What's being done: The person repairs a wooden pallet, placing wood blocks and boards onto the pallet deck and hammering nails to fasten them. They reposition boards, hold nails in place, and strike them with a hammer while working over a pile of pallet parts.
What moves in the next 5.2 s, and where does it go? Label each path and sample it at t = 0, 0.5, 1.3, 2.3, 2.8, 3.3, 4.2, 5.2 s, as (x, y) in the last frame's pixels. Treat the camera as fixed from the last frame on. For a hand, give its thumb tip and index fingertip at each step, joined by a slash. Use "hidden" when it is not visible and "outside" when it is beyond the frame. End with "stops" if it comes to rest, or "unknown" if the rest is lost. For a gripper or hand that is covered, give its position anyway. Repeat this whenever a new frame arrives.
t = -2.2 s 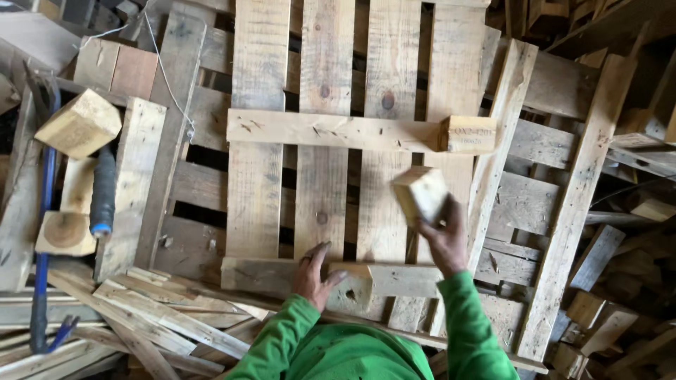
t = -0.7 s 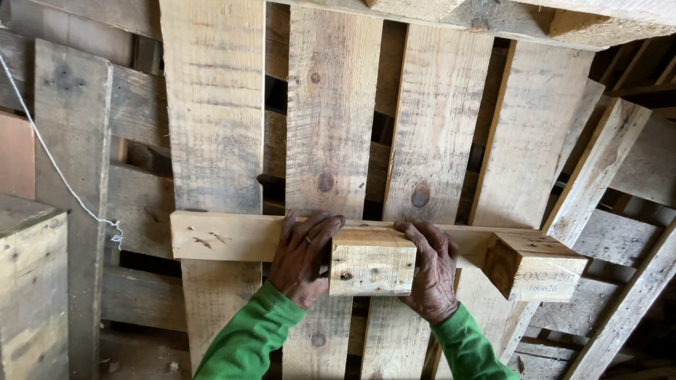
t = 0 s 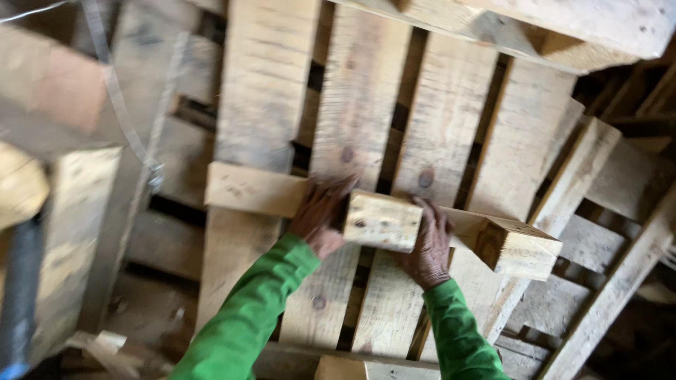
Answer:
pale wood block with dark nail holes: (382, 221) (352, 222) (352, 222) (352, 222) (352, 222) (352, 222) (352, 222) (436, 255)
wood block with stamped side: (17, 185) (17, 185) outside (265, 250) (265, 247) (262, 250) (283, 295) (283, 295)
yellowish wood block with four nails: outside outside outside outside outside outside (260, 231) (365, 216)
left hand: (359, 224)/(354, 176) (238, 273)/(209, 254) (35, 169)/outside (83, 330)/(51, 322) outside outside (264, 264)/(230, 201) (330, 248)/(345, 187)
right hand: (385, 245)/(415, 197) (382, 258)/(401, 246) (274, 259)/(271, 249) (272, 271)/(260, 240) (278, 266)/(266, 239) (274, 270)/(263, 241) (372, 253)/(400, 206) (419, 274)/(463, 243)

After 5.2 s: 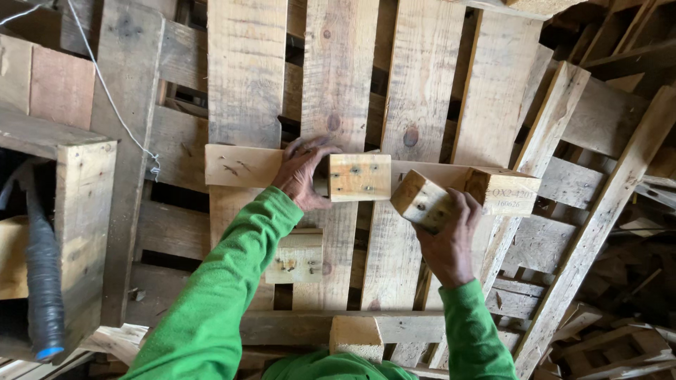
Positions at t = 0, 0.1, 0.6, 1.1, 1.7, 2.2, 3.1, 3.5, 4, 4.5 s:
pale wood block with dark nail holes: (425, 201) (421, 202) (428, 203) (240, 155) (210, 155) (217, 166) stops
wood block with stamped side: (295, 256) (295, 256) (295, 256) (295, 256) (295, 256) (295, 256) (295, 256) (295, 256) (298, 241) (190, 266)
left hand: (331, 212)/(338, 153) (331, 217)/(342, 155) (342, 204)/(346, 138) (218, 167)/(204, 153) (227, 176)/(199, 158) (227, 177)/(205, 167) (251, 269)/(238, 251) (295, 300)/(279, 279) (279, 230)/(285, 191) (185, 257)/(154, 234)
right hand: (413, 224)/(449, 189) (411, 225)/(444, 191) (418, 227)/(453, 196) (274, 187)/(275, 122) (252, 180)/(239, 122) (240, 204)/(227, 139) (364, 287)/(370, 266) (372, 340)/(374, 324) (428, 350)/(429, 335) (418, 322)/(416, 308)

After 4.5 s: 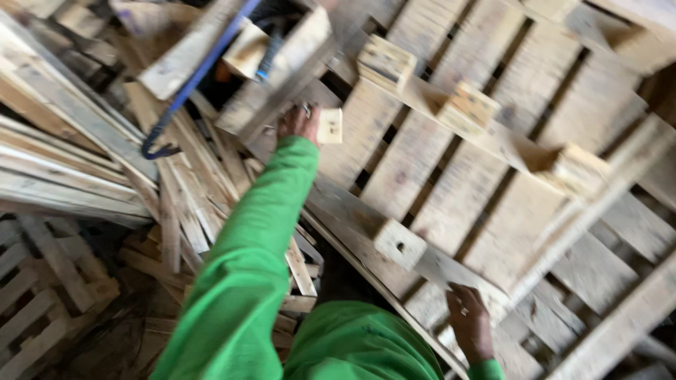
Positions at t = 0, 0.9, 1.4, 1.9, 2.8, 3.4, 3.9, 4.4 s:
wood block with stamped side: (325, 126) (283, 127) (283, 127) (283, 127) (283, 127) (283, 127) hidden hidden
left hand: (316, 131)/(318, 97) (334, 305)/(331, 301) (337, 363)/(330, 353) outside (272, 305)/(262, 293) (245, 294)/(242, 277) (253, 234)/(247, 230) (202, 217)/(195, 224)
right hand: (449, 294)/(451, 284) (443, 262)/(448, 257) (422, 281)/(427, 269) (402, 300)/(399, 290) (360, 298)/(365, 283) (232, 268)/(241, 265) (247, 229)/(250, 228) (200, 208)/(200, 205)

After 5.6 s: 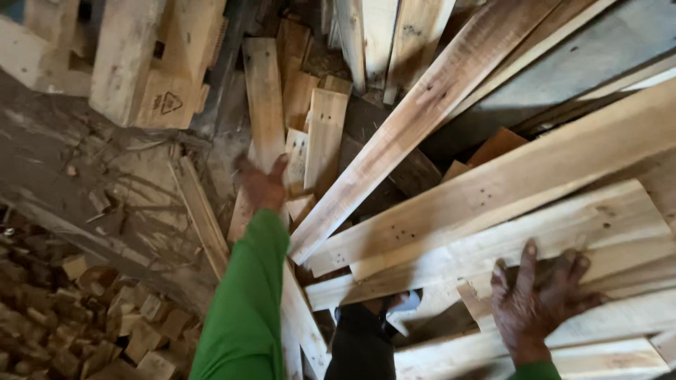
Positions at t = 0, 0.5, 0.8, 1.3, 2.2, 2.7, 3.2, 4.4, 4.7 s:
smooth tan plank: (264, 116) (269, 119) (270, 152) (460, 257) (477, 258) (484, 254) (478, 258) hidden hidden
pale plank with sawdust patch: hidden hidden hidden (270, 215) (287, 146) (285, 164) (278, 177) hidden hidden
left hand: (297, 152)/(248, 147) (280, 167)/(268, 165) (263, 207)/(268, 184) (594, 234)/(577, 199) (289, 207)/(269, 187) (286, 236)/(276, 227) (294, 244)/(281, 239) outside outside
right hand: (491, 257)/(530, 231) (496, 260)/(532, 232) (486, 257)/(524, 221) (524, 278)/(549, 247) (555, 237)/(627, 209) (555, 238)/(624, 209) (546, 226)/(616, 195) outside outside

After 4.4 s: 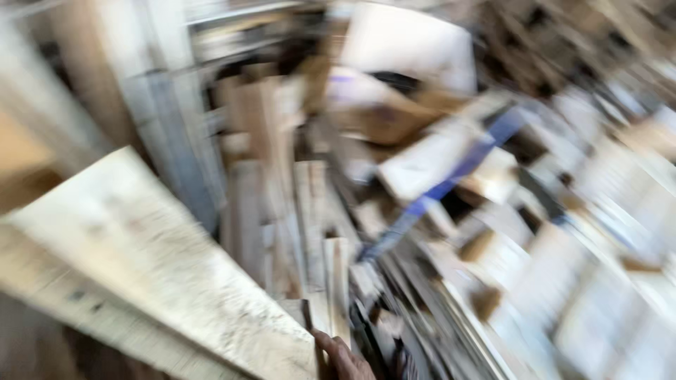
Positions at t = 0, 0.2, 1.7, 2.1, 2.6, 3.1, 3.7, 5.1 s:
smooth tan plank: (95, 311) hidden (531, 357) (603, 366) (585, 352) (581, 359) (585, 359) (596, 364)
pale plank with sawdust patch: (190, 274) (288, 225) (630, 366) outside stops
left hand: (304, 320)/(292, 298) (416, 339)/(408, 306) outside/(502, 351) (563, 376)/(577, 335) (579, 327)/(572, 302) (573, 327)/(570, 305) (571, 329)/(565, 308) (590, 330)/(583, 307)
right hand: (324, 353)/(312, 332) (382, 372)/(377, 361) outside outside outside outside outside outside

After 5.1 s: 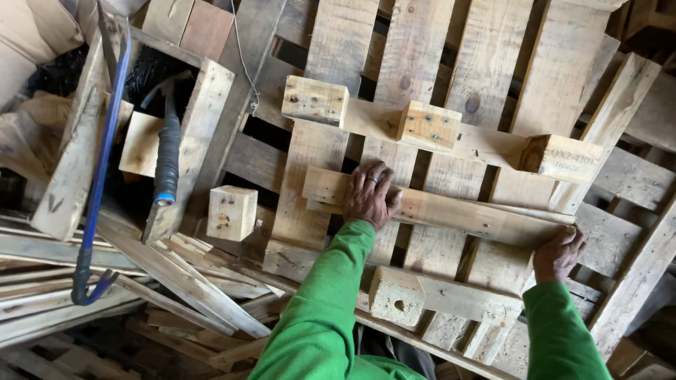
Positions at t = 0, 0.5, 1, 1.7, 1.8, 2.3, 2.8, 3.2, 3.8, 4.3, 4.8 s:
smooth tan plank: (435, 210) (422, 208) (415, 212) (414, 213) (416, 211) (430, 194) (432, 210) (423, 134) (426, 140) (459, 128) (436, 142)
left hand: (402, 190)/(393, 167) (395, 191)/(387, 169) (385, 197)/(380, 176) (386, 197)/(380, 176) (387, 195)/(381, 174) (364, 207)/(356, 185) (308, 169)/(301, 162) (273, 101)/(267, 87) (280, 110)/(271, 98) (269, 106)/(261, 89) (274, 91)/(264, 106)
right hand: (575, 220)/(574, 212) (569, 221)/(571, 216) (562, 227)/(567, 220) (564, 228)/(567, 221) (564, 227)/(568, 220) (550, 228)/(568, 219) (555, 240)/(565, 235) (602, 176)/(602, 169) (580, 184)/(578, 179) (662, 191)/(657, 190) (596, 169)/(604, 178)

